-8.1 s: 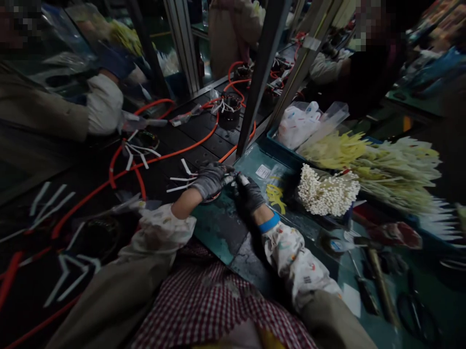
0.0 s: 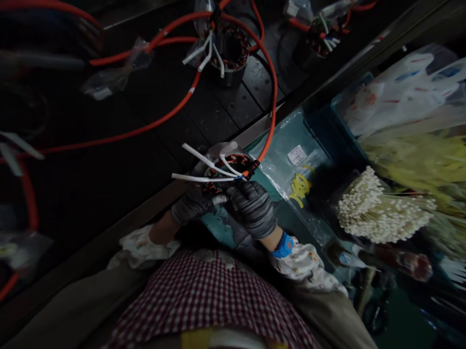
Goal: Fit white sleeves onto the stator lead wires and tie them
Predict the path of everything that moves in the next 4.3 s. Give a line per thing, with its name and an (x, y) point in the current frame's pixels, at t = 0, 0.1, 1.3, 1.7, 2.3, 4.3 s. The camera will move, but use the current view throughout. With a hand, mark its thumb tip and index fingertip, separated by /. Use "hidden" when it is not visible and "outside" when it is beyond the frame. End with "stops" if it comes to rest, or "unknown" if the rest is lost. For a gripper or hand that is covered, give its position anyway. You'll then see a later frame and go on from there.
left hand: (227, 192)/(211, 155) (226, 194)/(214, 161) (230, 201)/(220, 182) unknown
right hand: (226, 192)/(222, 186) (227, 194)/(221, 184) (236, 200)/(229, 192) (237, 199)/(229, 191) (234, 195)/(227, 190) (240, 186)/(256, 162)

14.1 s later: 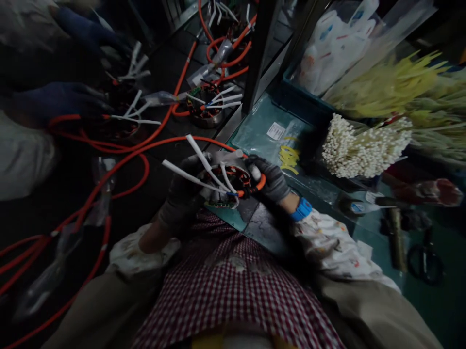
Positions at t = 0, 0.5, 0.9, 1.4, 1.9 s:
stator with white-sleeved leads and orange cable: (227, 178) (260, 183) (265, 187) (259, 189) (258, 189)
right hand: (242, 167)/(239, 162) (283, 229)/(272, 236) (279, 215)/(283, 203) (268, 199)/(275, 177) (265, 203)/(268, 180)

